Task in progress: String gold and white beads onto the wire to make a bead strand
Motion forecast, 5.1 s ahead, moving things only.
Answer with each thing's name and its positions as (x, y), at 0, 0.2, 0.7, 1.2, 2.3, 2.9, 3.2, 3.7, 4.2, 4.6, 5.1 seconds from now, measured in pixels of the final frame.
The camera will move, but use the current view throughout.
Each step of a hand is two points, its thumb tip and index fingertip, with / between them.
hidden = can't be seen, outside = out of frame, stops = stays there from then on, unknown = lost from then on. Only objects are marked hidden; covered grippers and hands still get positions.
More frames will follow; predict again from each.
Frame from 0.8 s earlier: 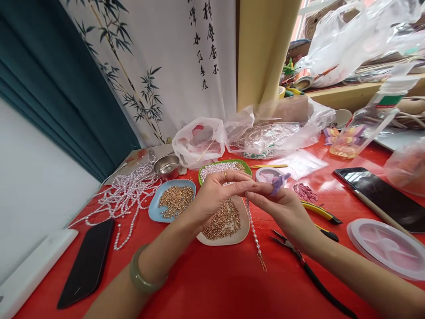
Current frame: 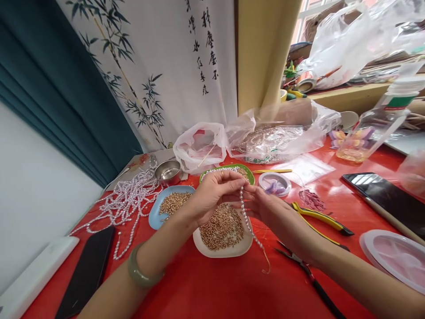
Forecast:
white and gold bead strand on wire: (247, 222) (233, 205) (224, 194) (221, 194) (232, 196) (240, 191) (243, 194) (242, 195) (244, 195) stops
left hand: (245, 181)/(246, 185) (221, 165)/(223, 165) (209, 161)/(210, 157) (203, 163)/(203, 157) (205, 169)/(206, 163) (209, 170)/(210, 165) (210, 171)/(211, 167) (212, 171)/(214, 167) (215, 172)/(216, 168) (218, 172)/(218, 168) (221, 172)/(221, 170)
right hand: (254, 188)/(238, 187) (246, 194)/(228, 205) (237, 210)/(231, 209) (240, 211)/(235, 215) (250, 214)/(248, 220) (261, 205)/(260, 216) (263, 205)/(256, 214) (261, 205)/(258, 217) (261, 208)/(261, 215) (262, 208)/(268, 218) (260, 208)/(268, 219)

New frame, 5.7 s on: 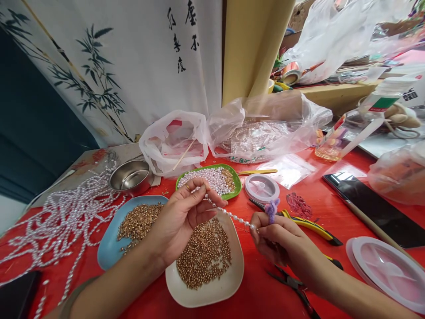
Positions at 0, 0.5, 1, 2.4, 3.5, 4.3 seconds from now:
white and gold bead strand on wire: (242, 222) (243, 223) (244, 229) (246, 234) (251, 239) (240, 236)
left hand: (207, 189)/(207, 185) (210, 191)/(210, 190) (217, 197)/(217, 198) (226, 206)/(225, 209) (233, 212)/(232, 217) (235, 216)/(236, 223)
right hand: (257, 233)/(257, 243) (257, 229)/(255, 244) (256, 233)/(259, 249) (254, 239)/(253, 249) (257, 241)/(260, 258) (245, 239)/(265, 261)

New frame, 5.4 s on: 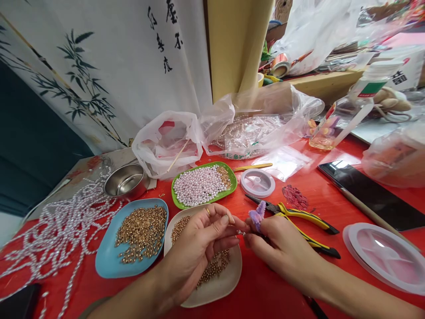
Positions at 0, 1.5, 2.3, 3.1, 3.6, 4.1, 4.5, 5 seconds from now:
white and gold bead strand on wire: (242, 233) (253, 240) (256, 237) (261, 266) (261, 266) (261, 267) (254, 263) (258, 250)
white pearl bead: hidden hidden (199, 188) (231, 217) (233, 220) (233, 222) (234, 225) (241, 220)
left hand: (229, 214)/(229, 217) (195, 195)/(203, 196) (199, 189)/(201, 191) (233, 217)/(232, 216) (235, 221)/(234, 218) (236, 223)/(234, 220) (239, 225)/(235, 222) (206, 219)/(213, 222)
right hand: (247, 233)/(265, 246) (245, 212)/(244, 210) (251, 201)/(251, 202) (242, 234)/(249, 244) (248, 238)/(251, 244) (245, 238)/(250, 244) (237, 232)/(242, 241) (238, 223)/(238, 229)

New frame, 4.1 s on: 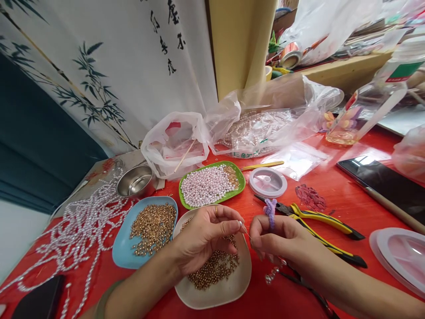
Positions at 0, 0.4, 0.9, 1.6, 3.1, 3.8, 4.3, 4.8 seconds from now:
white and gold bead strand on wire: (272, 275) (264, 269) (268, 255) (266, 254) (256, 265) (256, 266) (257, 268) (257, 271)
white pearl bead: (241, 224) (242, 228) (249, 222) (246, 225) (243, 235) (242, 237) (242, 241) (242, 242)
small gold bead: hidden hidden hidden hidden hidden (231, 233) (232, 223) (234, 224)
left hand: (244, 225)/(242, 222) (247, 228)/(243, 225) (213, 221)/(221, 223) (222, 236)/(224, 240) (227, 239)/(228, 242) (232, 236)/(232, 237) (234, 225)/(232, 224) (237, 227)/(235, 226)
right hand: (254, 242)/(259, 249) (244, 235)/(250, 245) (246, 226)/(247, 232) (243, 227)/(245, 235) (239, 243)/(246, 249) (239, 247)/(246, 253) (239, 246)/(248, 254) (241, 247)/(249, 257)

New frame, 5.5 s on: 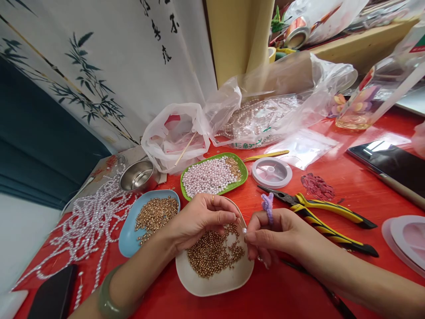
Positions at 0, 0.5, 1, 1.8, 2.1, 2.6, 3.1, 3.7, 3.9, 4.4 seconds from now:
white and gold bead strand on wire: (261, 261) (261, 240) stops
white pearl bead: (244, 230) (248, 213) (251, 205) (251, 205) (251, 205) (249, 207) stops
left hand: (240, 220)/(238, 218) (218, 202)/(222, 201) (220, 219)/(226, 225) (207, 218)/(219, 220) (211, 215)/(225, 219) (214, 215)/(225, 222) (214, 212)/(219, 214) (213, 213)/(221, 218) (212, 213)/(221, 218) (210, 211)/(218, 217)
right hand: (240, 237)/(250, 245) (245, 220)/(248, 229) (248, 212)/(252, 218) (246, 210)/(250, 215) (246, 210)/(251, 216) (242, 210)/(249, 220) (245, 212)/(250, 223) stops

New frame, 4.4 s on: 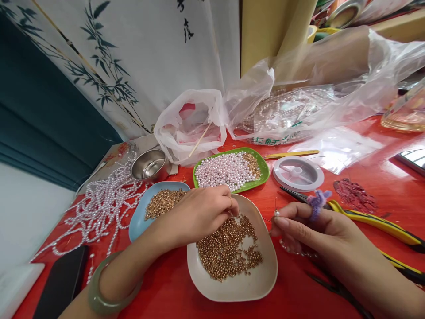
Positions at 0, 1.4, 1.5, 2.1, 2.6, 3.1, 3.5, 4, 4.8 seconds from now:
white and gold bead strand on wire: (294, 253) (294, 251) (294, 251) (294, 251) (294, 251) (295, 252) (297, 254) (321, 289) (308, 281)
white pearl bead: (277, 214) (276, 213) (276, 213) (275, 214) (275, 214) (275, 214) (274, 219) (283, 243) (276, 237)
small gold bead: hidden hidden hidden hidden hidden hidden (247, 207) (266, 219) (268, 221)
left hand: (227, 211)/(235, 217) (218, 219)/(238, 212) (220, 222)/(240, 215) (218, 218)/(239, 212) (227, 201)/(231, 204) (232, 200)/(228, 205) (243, 205)/(241, 208) (268, 221)/(264, 227) (272, 225)/(266, 226)
right hand: (274, 219)/(276, 228) (273, 218)/(277, 226) (274, 218)/(276, 226) (270, 219)/(274, 228) (272, 220)/(275, 230) (272, 222)/(275, 229) (274, 226)/(278, 236) (277, 247)/(291, 268) (271, 244)/(281, 257)

